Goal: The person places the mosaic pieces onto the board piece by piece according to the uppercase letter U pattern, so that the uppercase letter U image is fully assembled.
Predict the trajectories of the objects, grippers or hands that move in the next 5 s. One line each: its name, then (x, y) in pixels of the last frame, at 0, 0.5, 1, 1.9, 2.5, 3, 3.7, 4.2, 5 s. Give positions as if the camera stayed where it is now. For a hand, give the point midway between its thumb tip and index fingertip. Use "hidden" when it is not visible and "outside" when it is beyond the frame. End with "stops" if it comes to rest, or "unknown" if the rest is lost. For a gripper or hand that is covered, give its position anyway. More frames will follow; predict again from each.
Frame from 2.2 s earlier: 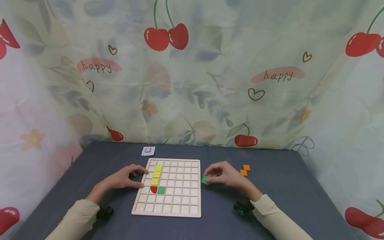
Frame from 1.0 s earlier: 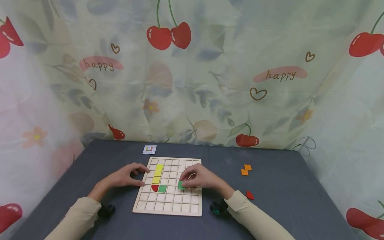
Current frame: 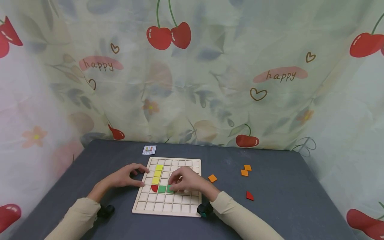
right hand: (171, 184) (170, 185) (170, 186) (175, 182) (192, 180) (206, 179) (227, 177) (240, 182) (246, 189)

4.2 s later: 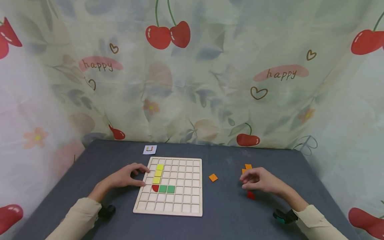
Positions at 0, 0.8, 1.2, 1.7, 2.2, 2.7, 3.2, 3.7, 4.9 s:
red quarter-circle tile: (251, 195) (251, 195) (250, 194) (250, 194) (251, 195) (251, 193) (246, 190) (239, 187) (214, 189)
right hand: (240, 181) (247, 188) (246, 190) (246, 191) (247, 192) (247, 190) (243, 188) (236, 185) (213, 185)

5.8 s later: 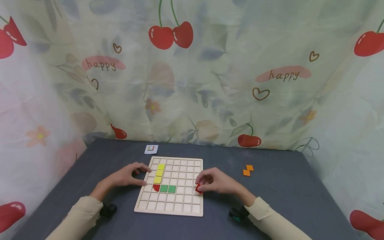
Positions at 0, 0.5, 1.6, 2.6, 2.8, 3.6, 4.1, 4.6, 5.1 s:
red quarter-circle tile: (198, 189) (188, 190) (181, 190) stops
right hand: (197, 185) (189, 186) (181, 185) (180, 186) (180, 186) (181, 187) (181, 186) (191, 181) (211, 177)

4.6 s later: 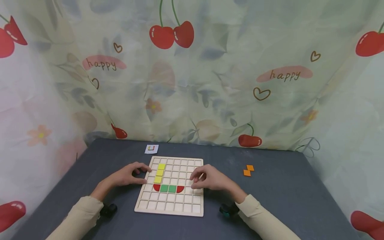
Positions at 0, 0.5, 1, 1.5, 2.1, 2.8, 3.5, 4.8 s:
right hand: (191, 181) (211, 177) (218, 173) (214, 173) (211, 175) (212, 176) (212, 175) (211, 171)

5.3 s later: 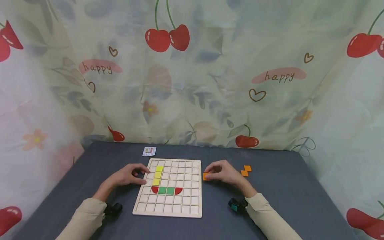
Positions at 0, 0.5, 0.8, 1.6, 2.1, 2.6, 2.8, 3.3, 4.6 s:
orange square tile: (206, 177) (196, 178) (189, 178) (180, 181) stops
right hand: (205, 173) (196, 174) (190, 175) (180, 178) (178, 180) (179, 180) (179, 180) (179, 180) (220, 175)

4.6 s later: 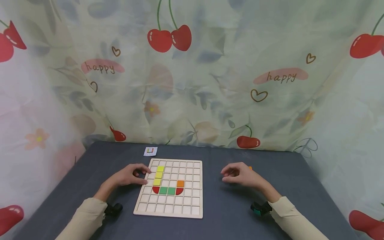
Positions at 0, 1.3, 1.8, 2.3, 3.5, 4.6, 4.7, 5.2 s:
orange square tile: (246, 174) (246, 174) (245, 173) (246, 174) (243, 170) (229, 168) (226, 169) (214, 173)
right hand: (221, 175) (245, 172) (243, 173) (242, 173) (239, 169) (226, 168) (223, 168) (212, 170)

